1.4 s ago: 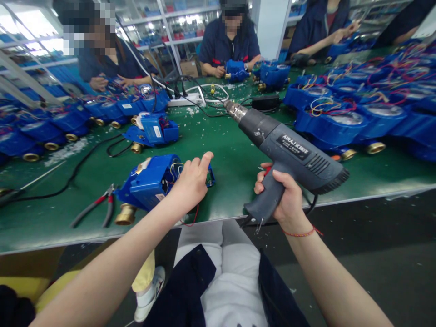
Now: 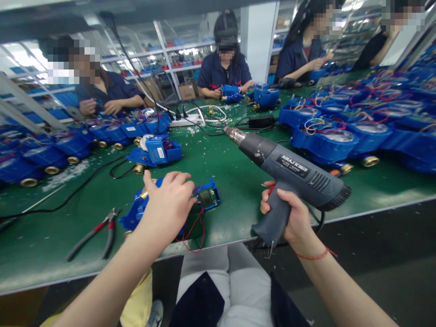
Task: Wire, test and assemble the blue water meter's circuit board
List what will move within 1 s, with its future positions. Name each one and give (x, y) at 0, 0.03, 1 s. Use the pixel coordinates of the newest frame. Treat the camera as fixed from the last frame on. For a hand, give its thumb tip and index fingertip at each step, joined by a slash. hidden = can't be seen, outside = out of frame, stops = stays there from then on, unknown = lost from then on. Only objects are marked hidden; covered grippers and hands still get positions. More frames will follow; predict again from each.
blue water meter body: (146, 205) (146, 205) (141, 213)

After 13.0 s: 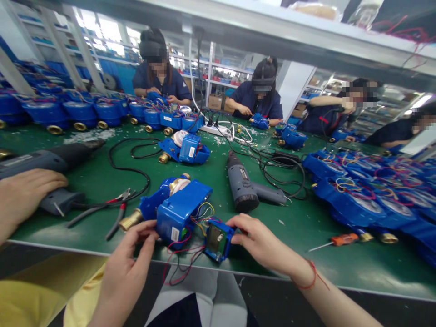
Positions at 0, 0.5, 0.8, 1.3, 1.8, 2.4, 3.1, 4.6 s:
LCD circuit board in blue cover: (218, 241) (214, 253) (214, 255) (212, 259) (202, 269) (199, 268) stops
left hand: (156, 234)/(155, 224) (163, 295)/(168, 302) unknown
right hand: (231, 239)/(225, 235) (227, 255)/(223, 249) (226, 257)/(223, 251) (223, 261)/(219, 253) (211, 279)/(209, 268) (206, 282)/(208, 272) stops

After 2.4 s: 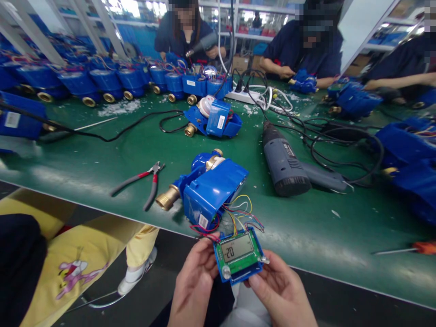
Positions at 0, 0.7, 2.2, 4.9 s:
LCD circuit board in blue cover: (238, 254) (236, 256) (236, 256) (246, 237)
left hand: (215, 271)/(214, 239) (206, 250)/(209, 239) (209, 245)/(214, 231) (260, 255)/(224, 215)

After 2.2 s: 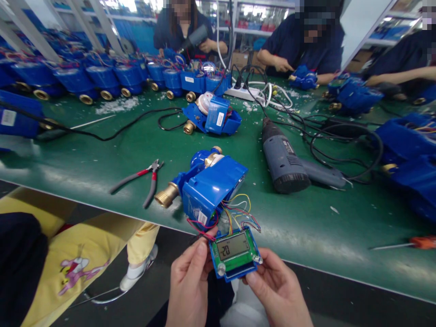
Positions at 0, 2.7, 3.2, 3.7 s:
LCD circuit board in blue cover: (234, 253) (245, 234) (244, 239) (246, 238)
left hand: (208, 242)/(212, 228) (258, 251)/(223, 212) (257, 257)/(223, 214) (255, 259)/(227, 220)

